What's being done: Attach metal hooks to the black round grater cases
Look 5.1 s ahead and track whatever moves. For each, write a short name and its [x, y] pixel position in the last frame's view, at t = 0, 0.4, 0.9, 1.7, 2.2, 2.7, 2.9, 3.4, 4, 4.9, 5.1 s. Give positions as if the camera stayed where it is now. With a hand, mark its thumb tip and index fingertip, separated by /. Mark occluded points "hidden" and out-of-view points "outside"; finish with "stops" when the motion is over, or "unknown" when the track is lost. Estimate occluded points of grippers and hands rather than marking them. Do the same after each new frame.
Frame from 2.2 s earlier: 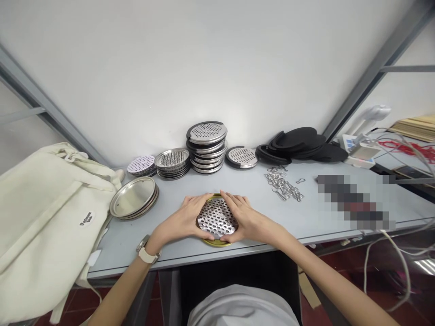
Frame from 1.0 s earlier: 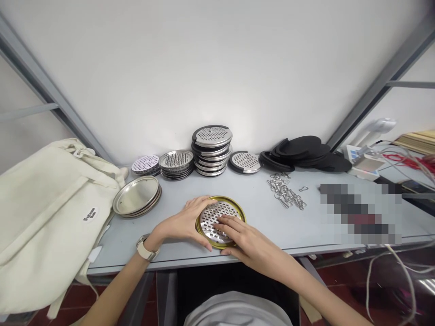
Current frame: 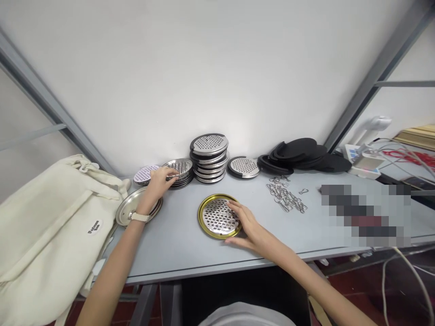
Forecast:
silver perforated round lid: [179, 166] [178, 165] [213, 196] [222, 209] [222, 212] [221, 214] stops
left hand: [177, 176]/[179, 175] [175, 174]/[178, 176] [191, 210]/[190, 209] [200, 209]/[201, 206] [201, 212]/[202, 214] [202, 214]/[201, 215] [201, 214]/[200, 214] [201, 213]/[201, 209] [201, 214]/[203, 206] [212, 223]/[216, 210] [216, 228]/[218, 213]
right hand: [228, 242]/[227, 205] [230, 232]/[227, 205] [241, 218]/[243, 194] [245, 208]/[240, 197] [242, 210]/[238, 198] [240, 213]/[235, 200] [239, 213]/[235, 199] [238, 214]/[231, 202] [239, 213]/[229, 204] [240, 204]/[232, 205] [268, 190]/[262, 189]

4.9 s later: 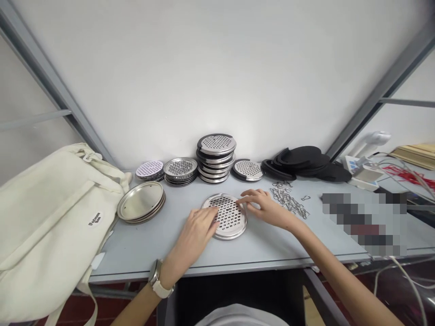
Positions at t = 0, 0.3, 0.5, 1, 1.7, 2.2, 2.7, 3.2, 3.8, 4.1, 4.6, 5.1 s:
silver perforated round lid: [225, 216] [225, 214] [225, 216] [225, 216] [225, 216] [225, 216] [225, 216] [225, 216] [225, 216] [237, 219] [245, 219] [243, 224]
black round grater case: [277, 171] [277, 171] [277, 171] [277, 171] [276, 169] [281, 161] [263, 172] [231, 192] [180, 225] [189, 227] [196, 227] [204, 231]
left hand: [218, 222]/[222, 210] [222, 227]/[224, 213] [222, 228]/[224, 213] [221, 228]/[224, 214] [222, 228]/[223, 214] [221, 227]/[224, 214] [221, 228]/[223, 213] [215, 212]/[221, 204] [170, 205]/[166, 198] [181, 205]/[181, 207] [188, 203]/[191, 204] [204, 212]/[207, 201]
right hand: [246, 205]/[237, 206] [273, 194]/[267, 192] [298, 183]/[294, 181] [291, 167]/[293, 162] [274, 177]/[275, 169] [280, 163]/[283, 165] unknown

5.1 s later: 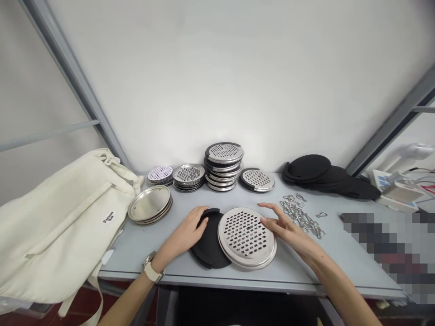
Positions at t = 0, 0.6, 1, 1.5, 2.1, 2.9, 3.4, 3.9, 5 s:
silver perforated round lid: [247, 236] [232, 241] [227, 240] [225, 240] [227, 242] hidden hidden hidden hidden
black round grater case: [206, 239] [202, 241] [199, 242] [200, 246] [203, 249] [224, 233] [231, 236] stops
right hand: [265, 215]/[258, 206] [255, 267]/[244, 225] [245, 266]/[239, 230] [239, 267]/[236, 232] [240, 273]/[236, 230] [244, 223]/[244, 217] [282, 209]/[279, 210] [297, 204]/[298, 206] [293, 211]/[295, 213]

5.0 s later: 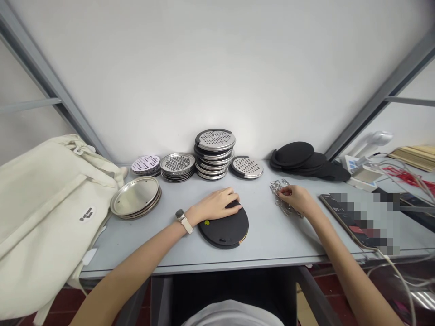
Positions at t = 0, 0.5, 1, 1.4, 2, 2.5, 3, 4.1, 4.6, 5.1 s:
small metal hook: [277, 192] [280, 186] [240, 187] [240, 188] [237, 190] [242, 187] [235, 189] [246, 199] [242, 206] [244, 207]
left hand: [241, 207]/[238, 205] [241, 207]/[237, 205] [243, 198]/[244, 198] [236, 185]/[238, 195] [238, 188]/[237, 198] [238, 194]/[238, 197] [241, 194]/[239, 193] [245, 206]/[239, 197] [244, 213]/[247, 198] [244, 213]/[244, 209]
right hand: [279, 195]/[280, 197] [280, 187]/[285, 191] [242, 180]/[244, 185] [243, 185]/[245, 188] [241, 187]/[239, 190] [248, 180]/[240, 183] [240, 187]/[236, 186] [251, 199]/[253, 209] [246, 207]/[250, 217] [247, 211]/[252, 221]

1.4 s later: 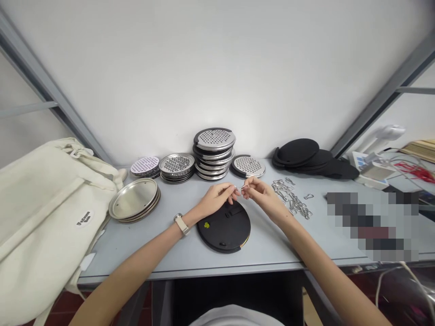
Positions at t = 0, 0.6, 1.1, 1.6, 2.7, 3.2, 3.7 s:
small metal hook: [240, 189] [237, 191] [243, 188] [236, 191] [247, 200] [244, 208] [245, 209]
left hand: [236, 187]/[238, 196] [238, 189]/[238, 200] [238, 195]/[238, 199] [242, 196]/[240, 194] [246, 208]/[239, 198] [245, 216]/[248, 199] [245, 216]/[245, 211]
right hand: [243, 186]/[245, 189] [241, 189]/[239, 191] [249, 181]/[240, 184] [240, 189]/[236, 187] [252, 201]/[255, 211] [247, 209]/[251, 220] [248, 213]/[254, 224]

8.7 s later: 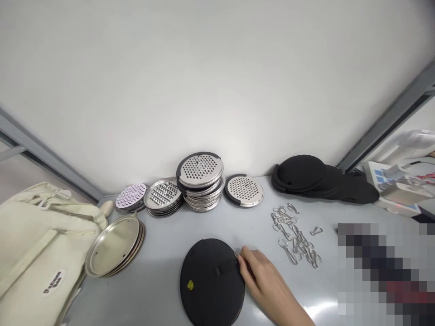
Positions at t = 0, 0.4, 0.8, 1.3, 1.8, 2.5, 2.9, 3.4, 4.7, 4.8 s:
small metal hook: [237, 256] [236, 257] [235, 256] [237, 270] stops
right hand: [240, 258]/[242, 270] [239, 259]/[242, 272] [238, 261]/[236, 270] [239, 270]/[238, 279] [239, 272]/[241, 282] [240, 273]/[241, 283] stops

